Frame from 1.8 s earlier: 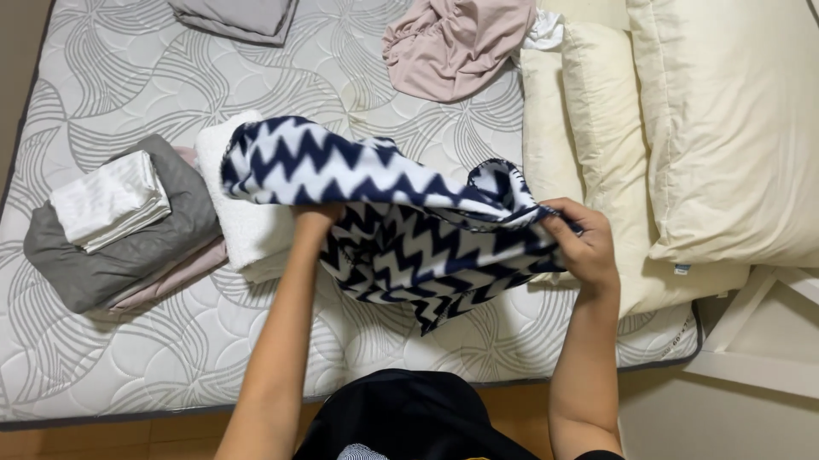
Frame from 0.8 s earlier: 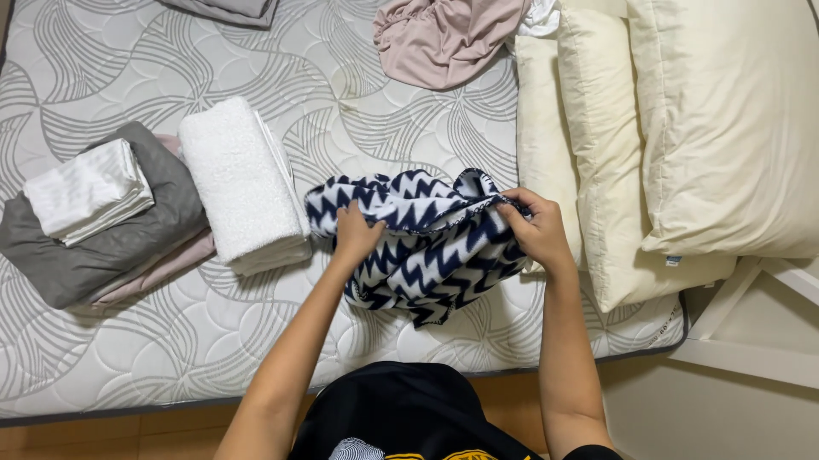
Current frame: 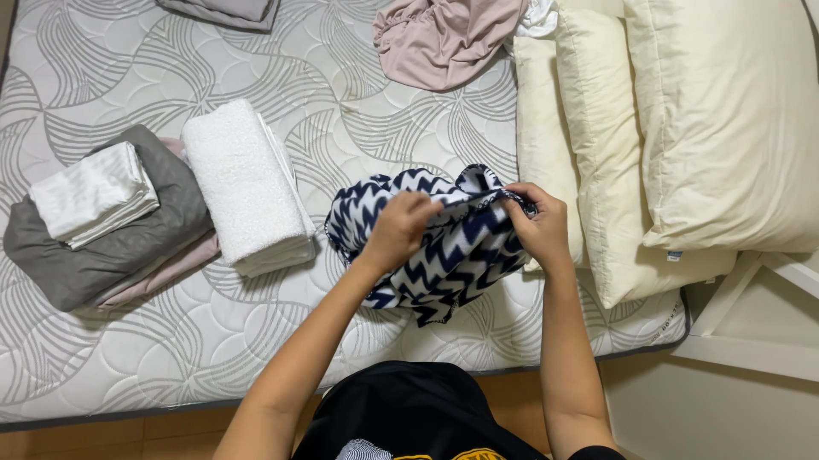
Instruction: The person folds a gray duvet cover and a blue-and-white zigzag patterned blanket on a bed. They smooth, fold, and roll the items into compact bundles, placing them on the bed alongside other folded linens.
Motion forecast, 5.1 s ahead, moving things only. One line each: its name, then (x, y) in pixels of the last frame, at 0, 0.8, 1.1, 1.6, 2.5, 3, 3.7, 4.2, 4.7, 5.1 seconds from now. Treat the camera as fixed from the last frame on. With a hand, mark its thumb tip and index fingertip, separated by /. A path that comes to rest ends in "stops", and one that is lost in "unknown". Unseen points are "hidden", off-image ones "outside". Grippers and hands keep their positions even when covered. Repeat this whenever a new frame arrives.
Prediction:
blue-and-white zigzag blanket: (433, 243) (429, 242) (436, 243) (432, 245) (430, 246) (432, 247) (432, 244) (406, 257) stops
left hand: (427, 215)/(437, 207) (404, 232)/(394, 231) (426, 245)/(434, 224) (408, 250)/(404, 239) (446, 246)/(440, 236) (421, 239)/(422, 235) (361, 214)/(360, 209) (404, 236)/(406, 224) stops
right hand: (505, 202)/(504, 192) (509, 205)/(508, 191) (509, 204)/(508, 190) (510, 208)/(509, 194) (510, 199)/(510, 186) (507, 201)/(508, 187) (525, 191)/(529, 184) (404, 241)/(404, 200) (413, 237)/(413, 222) (418, 227)/(420, 219)

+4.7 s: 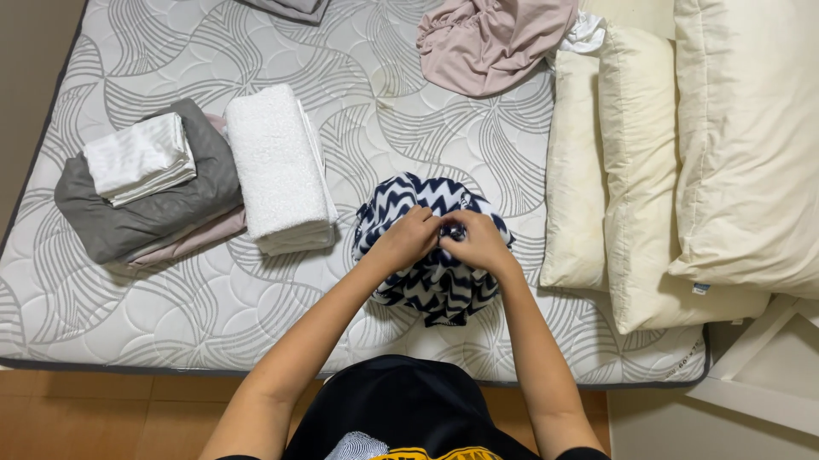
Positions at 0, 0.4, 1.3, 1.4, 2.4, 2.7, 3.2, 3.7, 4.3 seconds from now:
blue-and-white zigzag blanket: (433, 253) (437, 249) (455, 248) (456, 247) (447, 248) (436, 235) (440, 217) (427, 212) (425, 201)
left hand: (437, 237)/(441, 225) (437, 233)/(441, 222) (384, 232)/(380, 227) (385, 226)/(383, 221) (359, 186)/(347, 208) (350, 140)/(326, 164) (367, 226)/(344, 192) (423, 227)/(420, 237) (421, 228)/(419, 224)
right hand: (444, 234)/(445, 220) (451, 225)/(454, 217) (526, 198)/(529, 197) (529, 197)/(531, 198) (527, 208)/(525, 211) (528, 181)/(528, 180) (517, 181)/(541, 183) (473, 243)/(476, 243) (428, 240)/(430, 226)

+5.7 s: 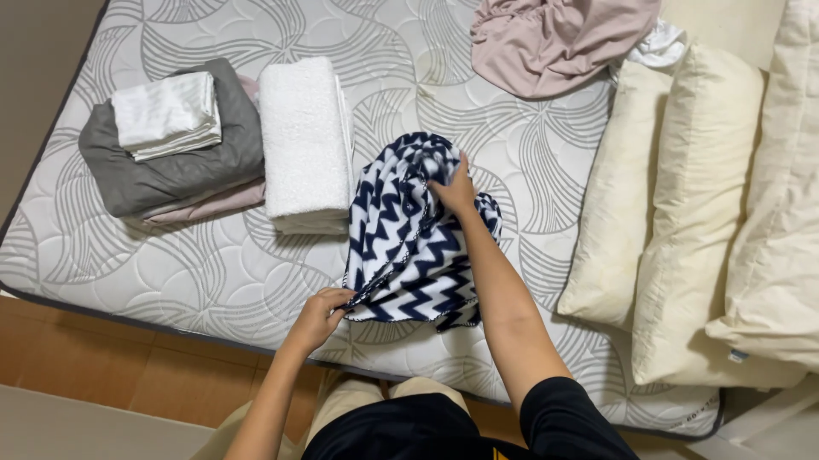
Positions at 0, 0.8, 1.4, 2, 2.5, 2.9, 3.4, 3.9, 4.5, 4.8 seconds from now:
blue-and-white zigzag blanket: (416, 236) (448, 176) (438, 207) (465, 134) (448, 162) (449, 176) (497, 118) (456, 207) (446, 203) (444, 212)
left hand: (343, 311)/(354, 297) (242, 97)/(244, 76) (338, 220)/(325, 205) (289, 14)/outside (325, 222)/(333, 217) (354, 147)/(353, 136) (340, 213)/(349, 195) (377, 258)/(371, 249) (363, 292)/(355, 287) (359, 304)/(355, 291)
right hand: (428, 184)/(464, 153) (736, 149)/(732, 146) (555, 311)/(554, 318) (794, 73)/(786, 39) (539, 312)/(537, 325) (567, 220)/(553, 214) (590, 267)/(573, 248) (562, 299)/(564, 294) (364, 315)/(386, 272) (371, 313)/(371, 302)

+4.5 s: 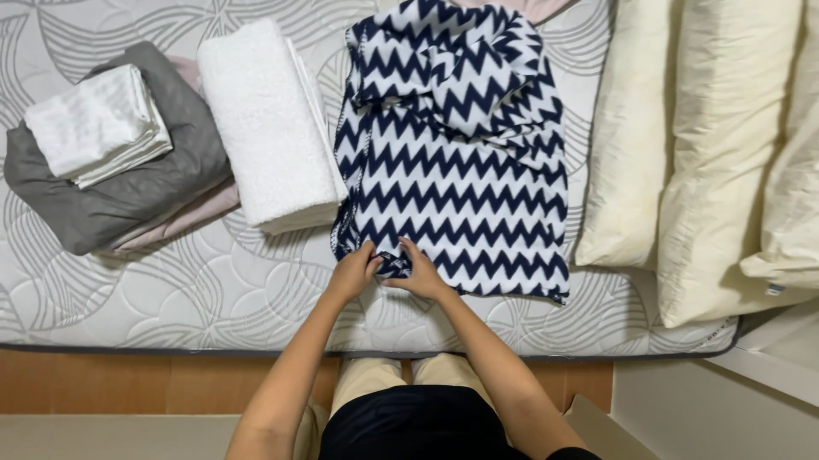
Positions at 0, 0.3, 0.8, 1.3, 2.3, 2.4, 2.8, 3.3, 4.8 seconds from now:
blue-and-white zigzag blanket: (454, 153) (454, 165) (466, 163) (482, 162) (474, 167) (475, 170) (481, 177) (481, 174) (478, 169)
left hand: (381, 259)/(372, 255) (381, 275)/(374, 262) (420, 253)/(429, 230) (444, 196)/(443, 201) (458, 251)/(413, 221) (462, 253)/(444, 215) (459, 266)/(461, 256) (457, 293)/(455, 284) (456, 256)/(463, 242)
right hand: (385, 281)/(400, 235) (393, 279)/(390, 268) (483, 299)/(484, 297) (489, 322)/(484, 308) (513, 302)/(513, 294) (510, 301)/(511, 294) (520, 294)/(522, 271) (515, 284)/(509, 274) (509, 283)/(502, 272)

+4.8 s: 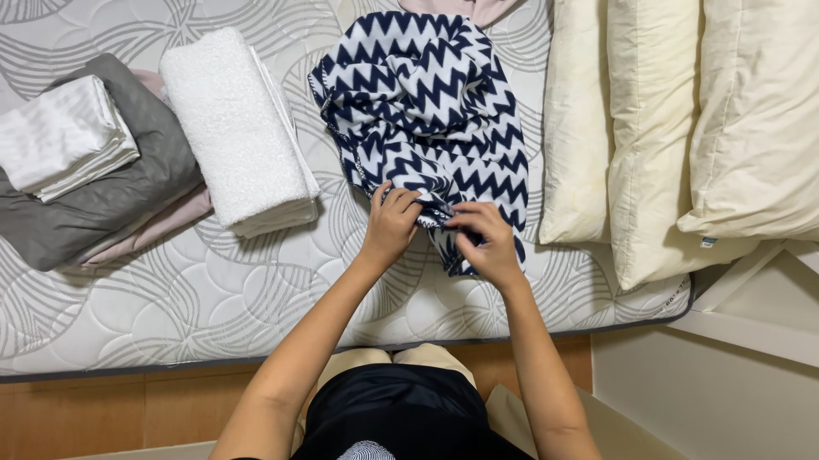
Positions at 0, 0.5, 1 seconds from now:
right hand: (463, 233)/(455, 222) (468, 213)/(467, 207) (429, 237)/(440, 206)

